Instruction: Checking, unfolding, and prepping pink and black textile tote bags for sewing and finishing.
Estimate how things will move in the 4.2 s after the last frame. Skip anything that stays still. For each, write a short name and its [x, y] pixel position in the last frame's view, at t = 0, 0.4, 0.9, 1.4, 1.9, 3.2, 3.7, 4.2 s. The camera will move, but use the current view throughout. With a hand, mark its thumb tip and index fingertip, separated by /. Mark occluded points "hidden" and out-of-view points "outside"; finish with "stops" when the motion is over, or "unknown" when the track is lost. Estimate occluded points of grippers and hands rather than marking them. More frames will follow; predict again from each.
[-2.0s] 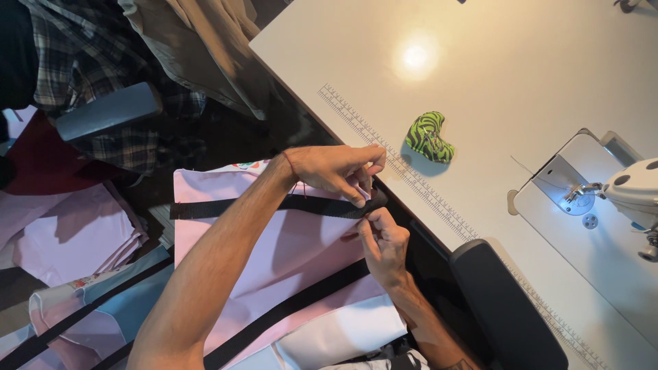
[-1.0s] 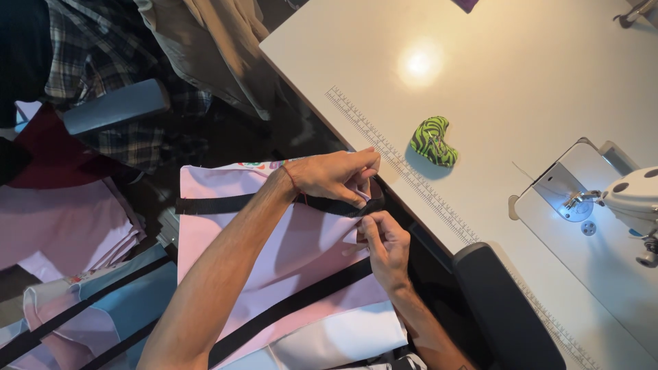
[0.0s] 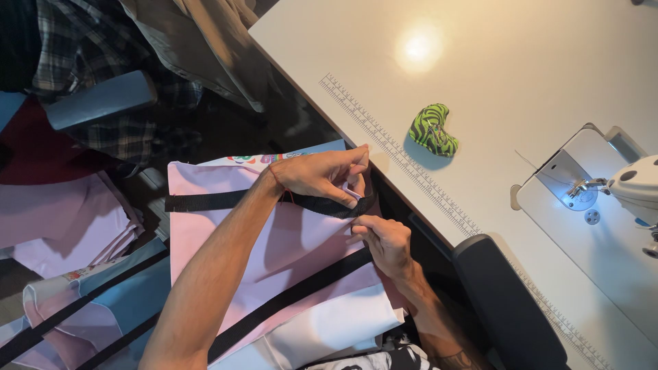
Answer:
pink tote bag: [283, 259] [286, 263] [288, 264] [287, 266] [276, 283] outside outside outside
black webbing strap: [314, 203] [317, 206] [313, 203] [296, 206] [260, 218] outside outside outside
left hand: [357, 205]/[349, 175] [357, 205]/[348, 176] [357, 202]/[349, 170] [347, 186]/[356, 165] [285, 209]/[304, 184] outside outside outside
right hand: [359, 220]/[358, 221] [353, 228]/[353, 226] [358, 220]/[353, 227] [356, 223]/[358, 222] [328, 198]/[327, 160] unknown

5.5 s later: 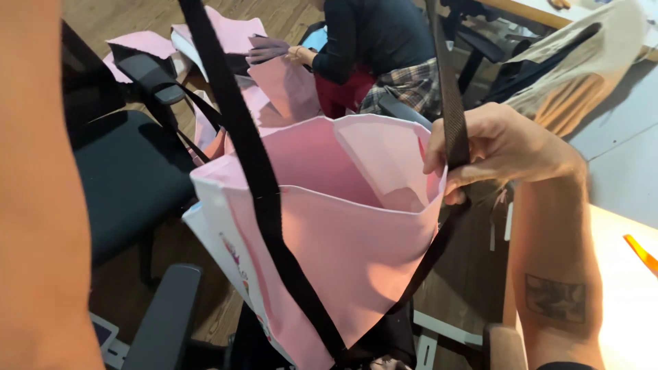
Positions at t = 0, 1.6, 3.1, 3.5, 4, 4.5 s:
pink tote bag: [324, 236] [251, 148] [241, 160] [236, 161] [234, 161] [236, 154]
black webbing strap: [265, 195] [249, 81] [211, 107] [211, 105] [212, 103] [217, 100]
right hand: [448, 181]/[436, 165] [304, 119]/[308, 111] [264, 141]/[260, 136] [264, 143]/[260, 139] [264, 142]/[261, 138] [279, 145]/[274, 138]

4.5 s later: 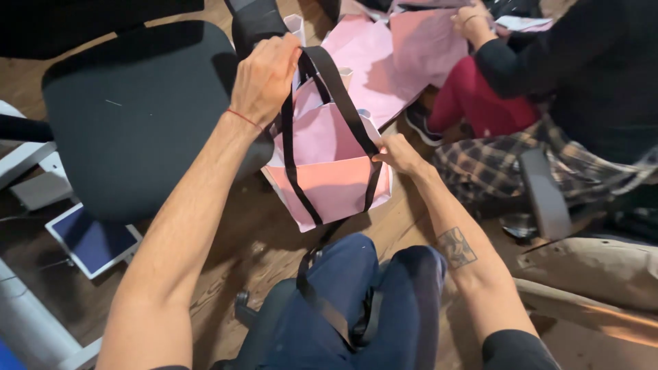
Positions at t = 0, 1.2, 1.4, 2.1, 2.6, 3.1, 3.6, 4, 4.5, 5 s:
pink tote bag: [329, 164] outside outside outside outside outside outside outside outside outside
black webbing strap: [339, 92] outside outside outside outside outside outside outside outside outside
left hand: [298, 53]/[294, 52] outside outside outside outside [640, 340]/[638, 322] [626, 346]/[645, 342] [599, 358]/outside outside outside
right hand: [376, 161]/[374, 150] outside outside outside outside outside outside outside outside outside

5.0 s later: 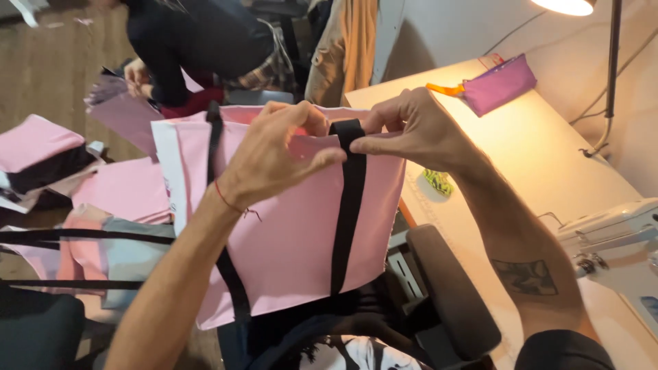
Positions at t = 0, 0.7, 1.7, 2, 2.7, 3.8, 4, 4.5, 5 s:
pink tote bag: [293, 221] [298, 199] [289, 180] [288, 187] [282, 195] [274, 191] [275, 191] [271, 188] [269, 191]
black webbing strap: [352, 195] [356, 187] [369, 191] [368, 192] [346, 195] [340, 189] [342, 189] [351, 197] [346, 195]
left hand: [347, 163]/[322, 131] [351, 156]/[339, 154] [363, 179]/[351, 176] [361, 180]/[349, 176] [340, 177]/[327, 177] [338, 201]/[315, 205] [339, 203]/[318, 206] [340, 206]/[328, 202] [335, 208]/[333, 205]
right hand: [359, 152]/[363, 146] [431, 143]/[431, 130] [447, 152]/[443, 149] [417, 153]/[418, 146] [410, 80]/[412, 76] [355, 204]/[370, 216] [354, 199]/[368, 209] [368, 188]/[376, 186] [348, 206]/[364, 180]

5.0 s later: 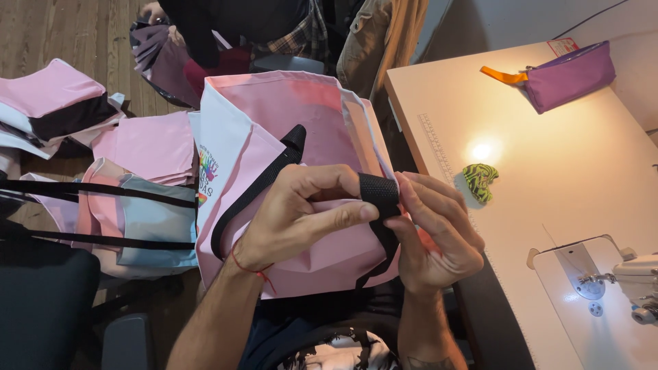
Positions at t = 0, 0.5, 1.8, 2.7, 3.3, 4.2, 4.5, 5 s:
pink tote bag: [296, 185] [291, 186] [269, 172] [269, 96] [347, 173] [326, 194] [319, 196] [338, 200]
black webbing strap: [382, 200] [375, 199] [307, 106] [233, 56] [368, 222] [326, 189] [323, 184] [342, 191]
left hand: [368, 214]/[365, 209] [369, 204]/[363, 207] outside outside [200, 280]/[186, 230] [225, 211]/[221, 186] [212, 195]/[199, 166] [222, 185]/[213, 162]
right hand: [382, 213]/[405, 186] [380, 205]/[408, 187] [389, 212]/[380, 213] outside/[416, 11] [480, 134]/[473, 140] [445, 167]/[454, 165] [438, 169]/[443, 164] [464, 190]/[461, 189]

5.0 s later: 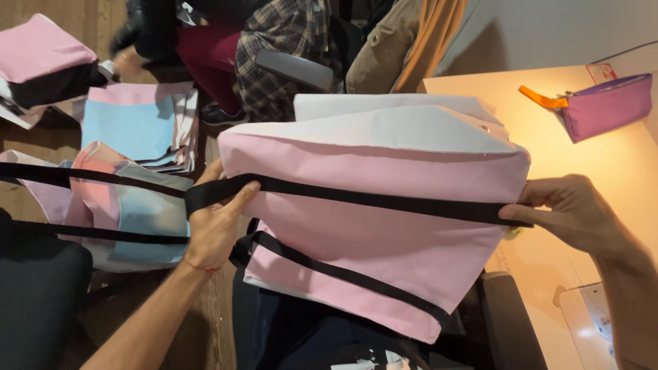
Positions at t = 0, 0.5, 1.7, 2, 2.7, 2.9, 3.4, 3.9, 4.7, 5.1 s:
pink tote bag: [375, 211] [385, 211] [365, 210] [364, 225] [375, 210] [374, 203] [352, 211] [355, 206] [360, 199] [370, 211]
black webbing strap: [380, 201] [385, 197] [361, 216] [371, 249] [372, 218] [372, 215] [349, 219] [347, 209] [349, 209] [360, 218]
left hand: [254, 184]/[244, 157] [263, 190]/[261, 163] [224, 277]/[246, 262] [219, 329]/[249, 285] [204, 322]/[234, 287] [195, 280]/[224, 251] [217, 215]/[254, 194] [184, 182]/[238, 159] [228, 219]/[242, 206] [229, 265]/[245, 237]
right hand: [505, 213]/[500, 210] [512, 210]/[511, 209] [499, 191]/[490, 179] [510, 192]/[503, 181] [516, 190]/[512, 186] [516, 182]/[517, 180] [503, 194]/[503, 189] [502, 192]/[507, 187] [493, 199]/[501, 190] [493, 212]/[504, 202]

